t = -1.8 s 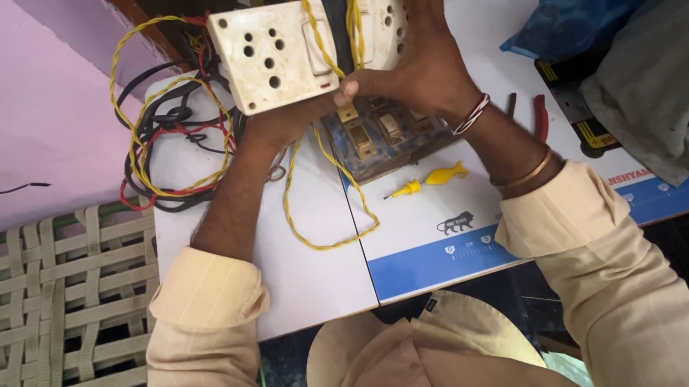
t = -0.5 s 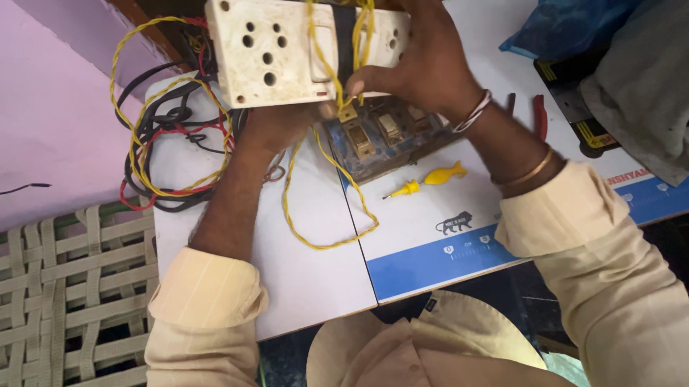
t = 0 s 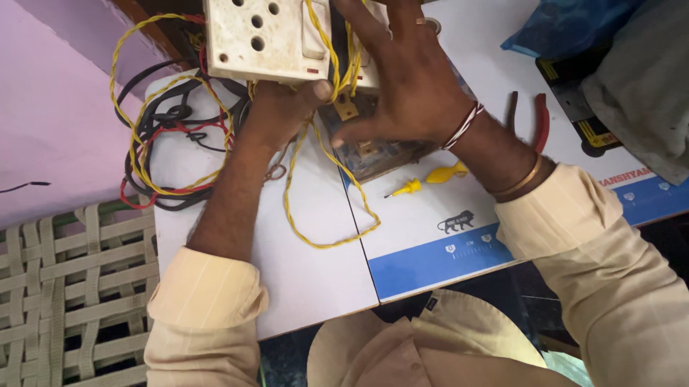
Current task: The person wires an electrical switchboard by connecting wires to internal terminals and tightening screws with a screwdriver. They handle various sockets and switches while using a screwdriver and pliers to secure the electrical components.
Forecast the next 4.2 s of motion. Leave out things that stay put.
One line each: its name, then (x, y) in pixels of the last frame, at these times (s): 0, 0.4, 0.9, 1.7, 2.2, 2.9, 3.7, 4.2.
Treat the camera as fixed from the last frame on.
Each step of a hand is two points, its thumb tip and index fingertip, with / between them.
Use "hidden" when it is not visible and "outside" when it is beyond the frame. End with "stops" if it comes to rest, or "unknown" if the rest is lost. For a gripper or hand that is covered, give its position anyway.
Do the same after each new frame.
white switch and socket box wrapped with yellow wire: (310, 38) (315, 40) (336, 18) (330, 33) (314, 24) (317, 30) stops
left hand: (325, 90)/(314, 51) (334, 96)/(322, 65) (278, 65)/(279, 58) (310, 52)/(310, 52) (279, 50)/(301, 48) (287, 58)/(312, 54) (282, 62)/(322, 56) (293, 63)/(318, 56)
right hand: (339, 145)/(346, 0) (352, 113)/(332, 28) (369, 75)/outside (373, 84)/(352, 7) (379, 30)/outside (370, 45)/outside (381, 43)/(368, 8) (357, 48)/(349, 18)

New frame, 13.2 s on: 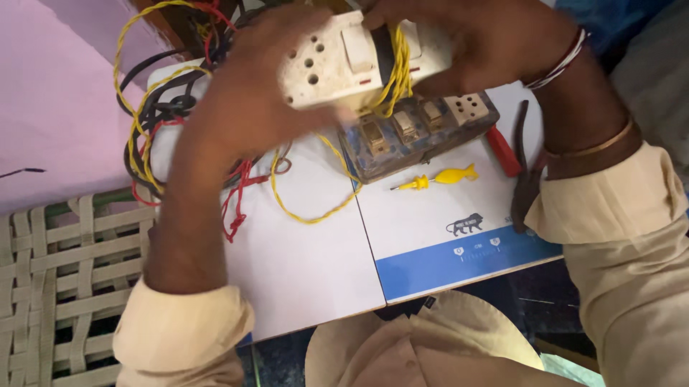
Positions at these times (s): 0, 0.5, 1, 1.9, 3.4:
white switch and socket box wrapped with yellow wire: (375, 59) (374, 75) (384, 42) (323, 39) (364, 55)
left hand: (324, 108)/(314, 14) (348, 129)/(366, 27) (355, 117)/(342, 2) (335, 64)/outside (321, 35)/outside
right hand: (407, 94)/(373, 19) (424, 78)/(378, 13) (392, 45)/(382, 11) (374, 45)/(372, 15) (405, 19)/(356, 15)

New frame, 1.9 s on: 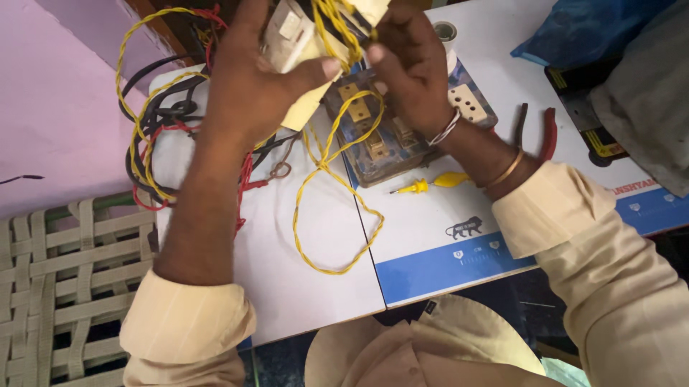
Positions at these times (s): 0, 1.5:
white switch and socket box wrapped with yellow wire: (323, 43) (364, 58)
left hand: (334, 68)/outside (321, 39)/(323, 1)
right hand: (374, 49)/(372, 18) (405, 23)/(356, 19)

